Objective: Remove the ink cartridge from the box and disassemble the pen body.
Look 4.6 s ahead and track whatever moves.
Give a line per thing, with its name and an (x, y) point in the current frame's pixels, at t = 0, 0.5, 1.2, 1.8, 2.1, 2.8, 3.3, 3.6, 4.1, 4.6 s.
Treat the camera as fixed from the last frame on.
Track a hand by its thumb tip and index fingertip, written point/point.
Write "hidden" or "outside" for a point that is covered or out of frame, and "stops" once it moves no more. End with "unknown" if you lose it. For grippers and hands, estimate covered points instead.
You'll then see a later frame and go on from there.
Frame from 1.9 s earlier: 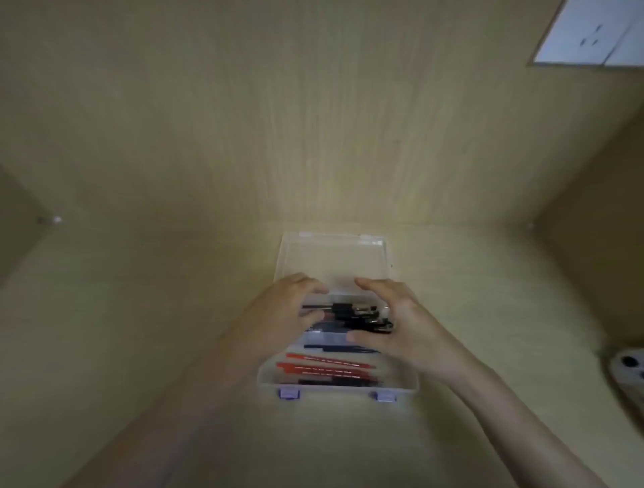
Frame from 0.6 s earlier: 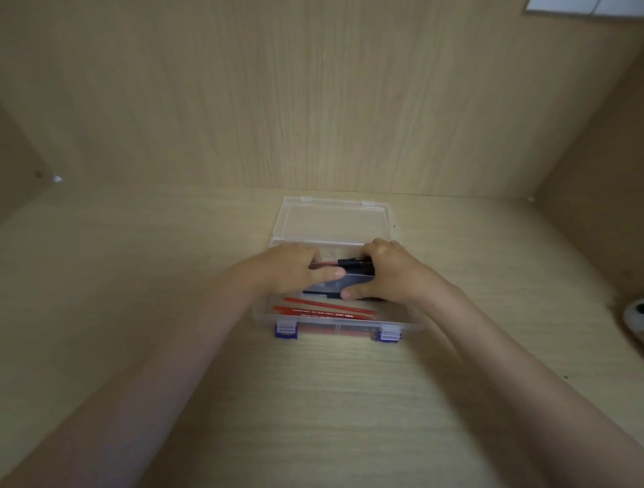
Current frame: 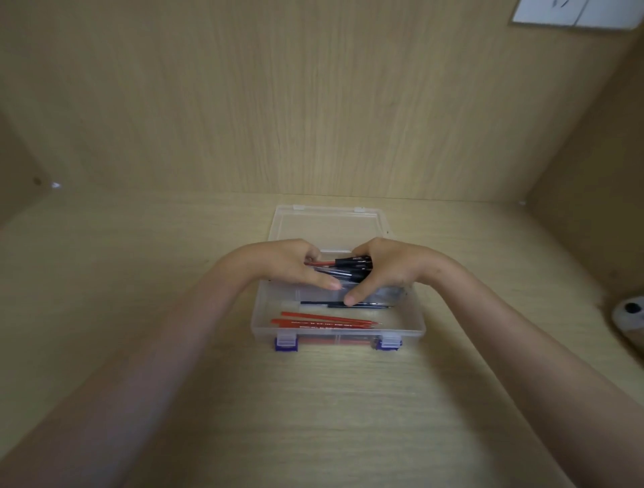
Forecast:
clear plastic box: (334, 279) (334, 279) (334, 279) (331, 265) (325, 274) stops
bunch of black pens: (339, 271) (341, 262) (336, 373) (332, 365) (335, 368) (328, 373) (347, 375) stops
clear pen body with black grip: hidden hidden hidden hidden hidden (323, 402) (334, 397) (346, 349) (343, 342) (332, 340)
clear pen cap with black clip: hidden hidden hidden hidden hidden hidden (387, 399) (393, 338) (381, 330) (394, 325)
left hand: (343, 285)/(328, 280) (336, 275)/(331, 260) (320, 394)/(326, 366) (335, 370)/(330, 324) (335, 377)/(339, 329) (302, 331)/(306, 286) (340, 354)/(352, 314) (381, 365)/(380, 328) (376, 341)/(366, 331) (378, 341)/(363, 322)
right hand: (343, 304)/(345, 283) (351, 288)/(353, 268) (351, 389)/(346, 361) (350, 400)/(352, 324) (359, 411)/(356, 338) (373, 403)/(360, 338) (384, 417)/(387, 397) (385, 351)/(390, 340) (378, 335)/(377, 331) (394, 330)/(393, 326)

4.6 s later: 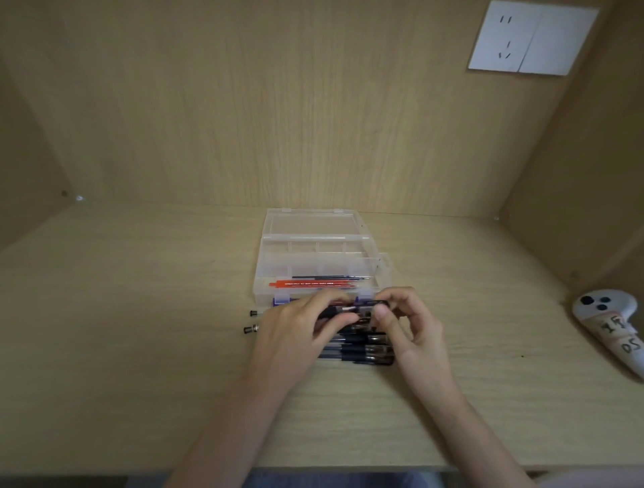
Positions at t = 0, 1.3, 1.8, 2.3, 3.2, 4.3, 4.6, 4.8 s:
clear pen cap with black clip: (375, 306) hidden hidden hidden (397, 319) stops
small metal pen tip cone: (349, 309) (362, 305) (364, 304) (367, 304) (404, 291) (401, 323) (401, 333) (401, 333)
black ink cartridge: hidden hidden hidden hidden hidden (363, 306) (429, 279) (454, 322)
left hand: (359, 311)/(348, 300) (356, 314)/(355, 294) (349, 314)/(338, 299) stops
right hand: (375, 307)/(373, 303) (355, 307)/(355, 301) (357, 310)/(356, 298) (356, 311)/(360, 304) (391, 293)/(401, 278) (362, 308)/(358, 303) (462, 245)/(455, 250) (442, 275)/(443, 285)

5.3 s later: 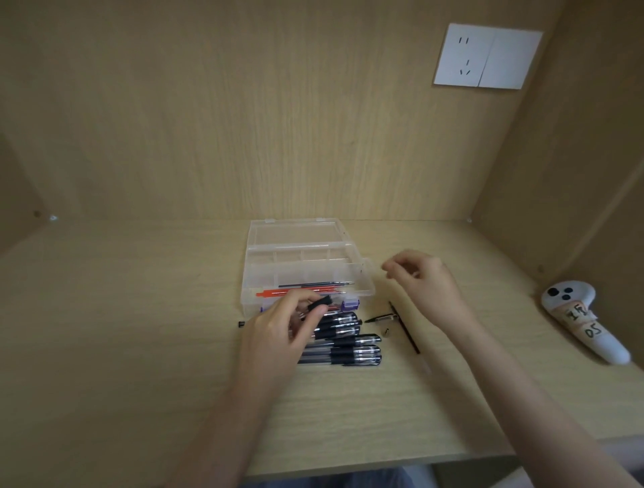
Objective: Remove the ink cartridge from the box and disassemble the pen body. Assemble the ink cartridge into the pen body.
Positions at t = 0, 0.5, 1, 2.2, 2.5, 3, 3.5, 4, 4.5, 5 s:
small metal pen tip cone: (386, 332) (386, 332) (386, 332) (386, 332) (386, 332) (386, 332) (386, 332) (384, 334) (363, 295) (353, 301)
red ink cartridge: (301, 291) (301, 291) (302, 289) (361, 269) (361, 271) (365, 272) (314, 305) (306, 313) (306, 317) hidden
right hand: (387, 261)/(382, 268) (325, 280)/(337, 300) (321, 289)/(334, 304) (399, 243)/(392, 243) (398, 246)/(392, 247) (404, 245)/(396, 244) (359, 303)/(354, 291) (382, 334)/(375, 332) (361, 300)/(359, 290) (351, 303)/(346, 299)

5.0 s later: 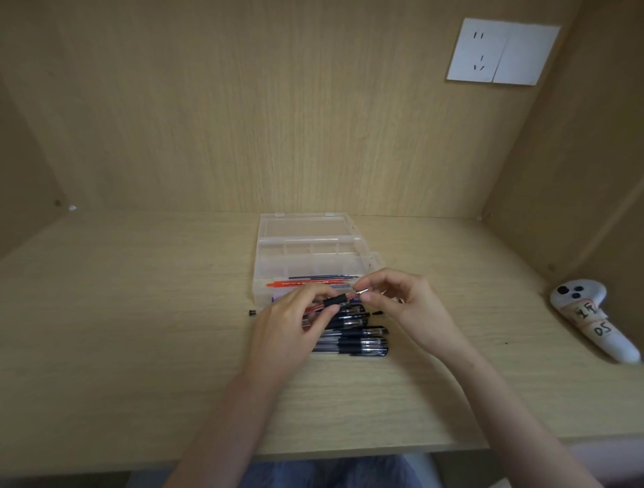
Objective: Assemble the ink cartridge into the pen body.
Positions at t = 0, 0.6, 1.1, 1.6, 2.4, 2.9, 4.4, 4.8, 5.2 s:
clear pen body with black grip: (316, 307) (316, 308) (315, 308) (317, 309) (316, 307) (316, 308) (319, 310) (324, 235) (311, 266)
clear pen cap with black clip: (380, 313) (380, 313) (380, 313) (380, 313) (380, 313) (385, 307) (363, 299) (361, 229) (345, 265)
left hand: (336, 308)/(335, 295) (338, 308)/(339, 294) (337, 308)/(338, 295) (340, 309)/(340, 295) (337, 305)/(337, 293) (337, 306)/(342, 292) (339, 306)/(343, 290) (346, 335)/(345, 323) (350, 351)/(347, 335)
right hand: (359, 295)/(354, 290) (349, 297)/(352, 306) (360, 283)/(354, 286) (352, 290)/(355, 302) (406, 290)/(399, 291) (390, 311)/(388, 308) (358, 298)/(353, 295) (361, 227)/(356, 223) (358, 245)/(348, 239)

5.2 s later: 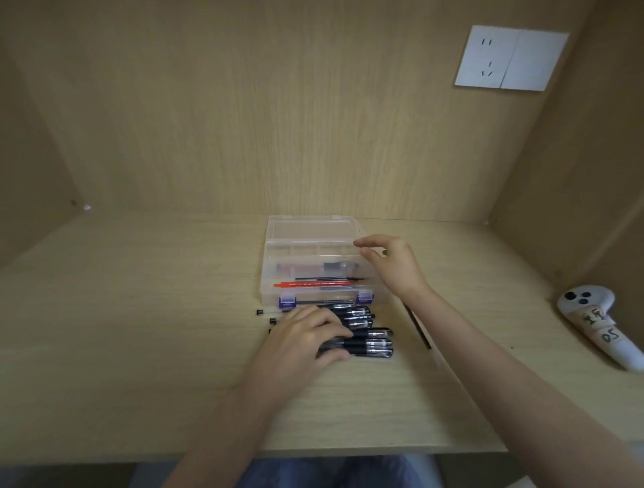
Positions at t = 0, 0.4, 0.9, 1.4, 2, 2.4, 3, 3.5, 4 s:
clear pen body with black grip: hidden (337, 338) (336, 343) (331, 335) (318, 316) (330, 327) (331, 332) stops
clear pen cap with black clip: hidden (377, 333) (378, 342) (366, 328) (371, 343) (360, 360) stops
small metal pen tip cone: hidden hidden hidden hidden (350, 306) (367, 324) (370, 336) (370, 332) (374, 328)
left hand: (355, 351)/(353, 336) (353, 349)/(354, 342) (357, 347)/(355, 332) (357, 335)/(351, 326) (336, 319)/(333, 302) (347, 328)/(348, 315) (353, 336)/(347, 327) (352, 342)/(347, 318) (356, 341)/(344, 323)
right hand: (364, 247)/(354, 241) (377, 342)/(371, 339) (372, 336)/(374, 338) (359, 331)/(356, 331) (357, 340)/(359, 342) (357, 336)/(361, 316) (366, 337)/(366, 331) (367, 336)/(367, 328) (368, 338)/(370, 327)

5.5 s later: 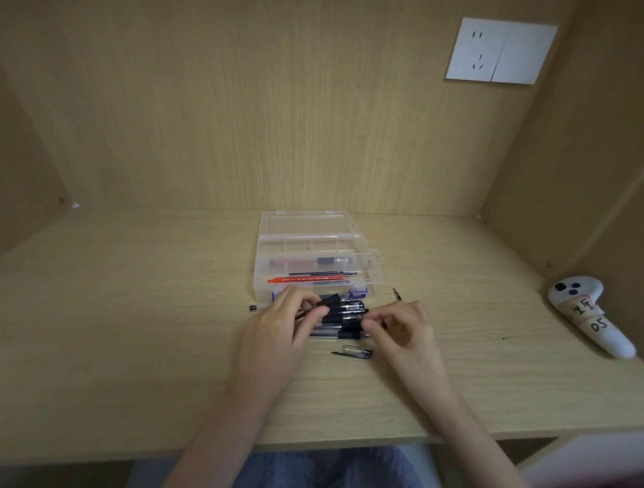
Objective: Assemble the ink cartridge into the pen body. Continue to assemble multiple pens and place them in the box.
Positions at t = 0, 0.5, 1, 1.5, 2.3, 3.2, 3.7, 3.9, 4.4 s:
small metal pen tip cone: (366, 321) (346, 343) stops
dark blue ink cartridge: (322, 273) (322, 273) (322, 273) (322, 273) (322, 273) (319, 287) (356, 257) (368, 253) (374, 262)
left hand: (325, 306)/(320, 305) (336, 314)/(328, 307) (342, 321)/(336, 311) (339, 321)/(334, 311) (338, 316)/(331, 308) (335, 315)/(330, 307) (319, 304)/(321, 289) stops
right hand: (363, 324)/(363, 324) (359, 325)/(354, 315) (357, 307)/(355, 302) (435, 250)/(432, 263) (329, 262)/(335, 280) (327, 286)/(331, 282) (386, 230)/(378, 230) (406, 226)/(395, 230) (414, 233)/(405, 237)

